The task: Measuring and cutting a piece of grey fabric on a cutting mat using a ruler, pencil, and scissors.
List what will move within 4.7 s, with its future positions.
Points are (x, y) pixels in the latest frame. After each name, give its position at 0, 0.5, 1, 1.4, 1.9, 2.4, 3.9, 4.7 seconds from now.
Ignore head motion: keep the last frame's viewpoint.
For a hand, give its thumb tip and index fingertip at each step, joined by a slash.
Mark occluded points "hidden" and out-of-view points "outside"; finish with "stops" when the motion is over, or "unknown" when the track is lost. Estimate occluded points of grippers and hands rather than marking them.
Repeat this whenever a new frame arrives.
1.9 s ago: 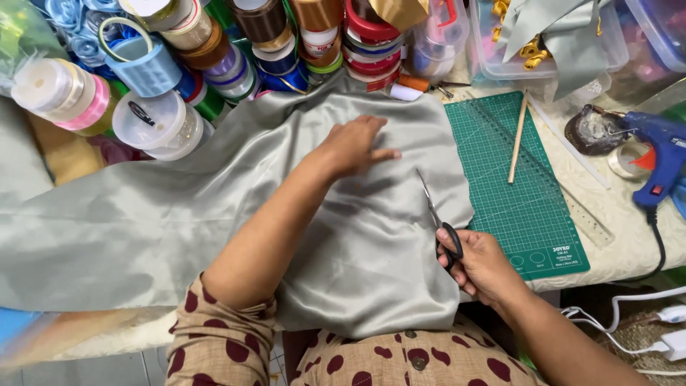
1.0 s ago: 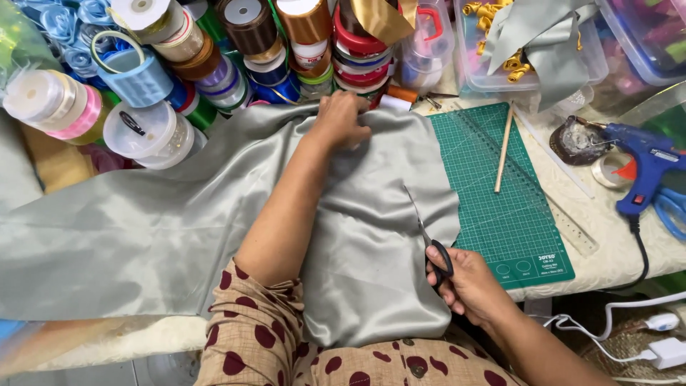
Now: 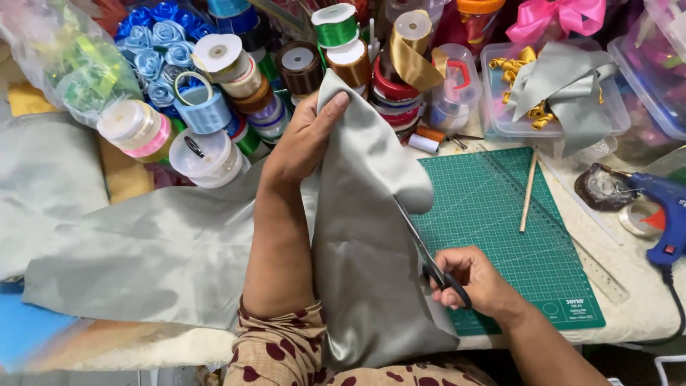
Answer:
black-handled scissors: (432, 265) (428, 256) (428, 254) (428, 251) (428, 251) (433, 246) (430, 238) (427, 236)
left hand: (344, 96)/(355, 105) (333, 96)/(360, 103) (337, 98)/(365, 103) (336, 97)/(363, 102) (336, 96)/(365, 105) (343, 92)/(373, 114) (359, 103)/(384, 122) (359, 103)/(385, 121)
right hand: (434, 302)/(443, 286) (453, 304)/(425, 286) (448, 292)/(426, 278) (443, 288)/(429, 276) (436, 283)/(429, 276) (444, 288)/(425, 272) (432, 276)/(423, 261) (424, 271)/(426, 264)

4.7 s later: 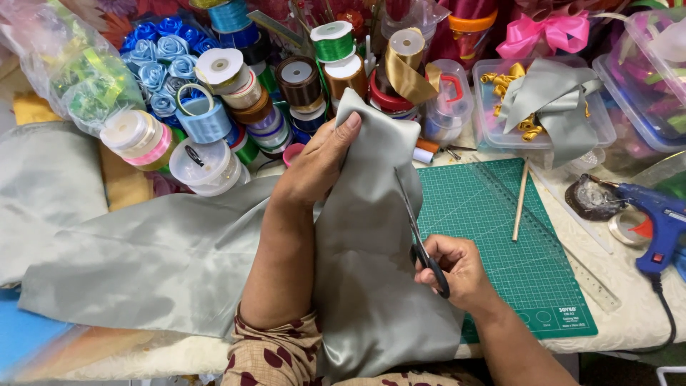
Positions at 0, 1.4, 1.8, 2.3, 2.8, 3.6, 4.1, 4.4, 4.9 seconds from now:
black-handled scissors: (420, 242) (427, 239) (431, 235) stops
left hand: (354, 114)/(378, 131) (372, 127)/(395, 144) (384, 133)/(404, 153) (394, 148)/(415, 165) (391, 150)/(414, 161) (400, 146)/(396, 148) (411, 153)/(405, 154) stops
right hand: (417, 276)/(419, 271) (422, 272)/(423, 267) (432, 274)/(423, 265) (433, 267)/(427, 261) (428, 262)/(429, 259) (433, 276)/(426, 265) (437, 274)/(425, 262) (436, 272)/(425, 261) (430, 269)/(431, 264)

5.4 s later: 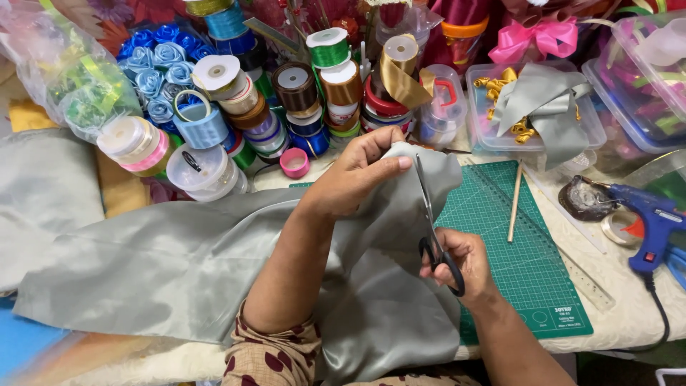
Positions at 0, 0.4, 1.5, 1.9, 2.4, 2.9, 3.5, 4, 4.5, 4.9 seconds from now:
black-handled scissors: (434, 233) (434, 229) (460, 234) (475, 191) (610, 41) (540, 90) (427, 220) (455, 188) (464, 157) (483, 128)
large grey satin fabric: (343, 255) (345, 255) (343, 251) (350, 260) (342, 252) (336, 251) (343, 233) (300, 235) (289, 240) (293, 238)
grey satin offcut strip: hidden hidden hidden (445, 188) (553, 74) (551, 78) (564, 103) stops
left hand: (410, 159)/(402, 160) (415, 163)/(407, 165) (389, 139)/(370, 138) (430, 181)/(409, 174) (382, 138)/(364, 136) (358, 136)/(351, 136) (364, 95)/(355, 99) (431, 333)/(431, 350) (398, 252)/(390, 223) (426, 227)/(417, 200)
right hand: (431, 271)/(426, 264) (433, 264)/(428, 261) (428, 262)/(435, 251) (424, 217)/(443, 199) (577, 51)/(613, 36) (510, 103)/(522, 104) (401, 250)/(410, 229) (420, 220)/(427, 204) (419, 181)/(421, 171) (431, 153)/(436, 144)

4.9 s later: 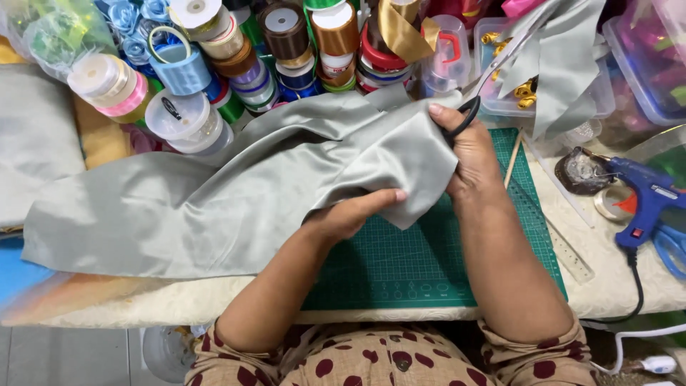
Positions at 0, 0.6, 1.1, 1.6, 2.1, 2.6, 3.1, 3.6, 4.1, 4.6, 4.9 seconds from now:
black-handled scissors: (480, 86) (450, 43) (388, 154) (387, 160) (387, 159) (385, 159) (385, 159) (395, 152) (392, 153) (389, 153) (395, 152)
large grey satin fabric: (273, 193) (227, 167) (198, 190) (199, 190) (200, 189) (198, 189) (199, 189) (207, 189) stops
left hand: (408, 188)/(403, 161) (386, 112)/(375, 97) (360, 118)/(349, 101) (363, 128)/(355, 102) (362, 134)/(357, 102) (355, 143)/(357, 104) (349, 150)/(358, 104) (358, 156)/(372, 105) (348, 164)/(370, 107) (334, 169)/(364, 107) (337, 175)/(371, 111)
right hand: (422, 111)/(429, 102) (393, 96)/(411, 88) (378, 185)/(368, 161) (374, 192)/(368, 178) (372, 193)/(376, 188) (369, 194)/(379, 193) (368, 193)/(378, 194) (380, 187)/(383, 190) stops

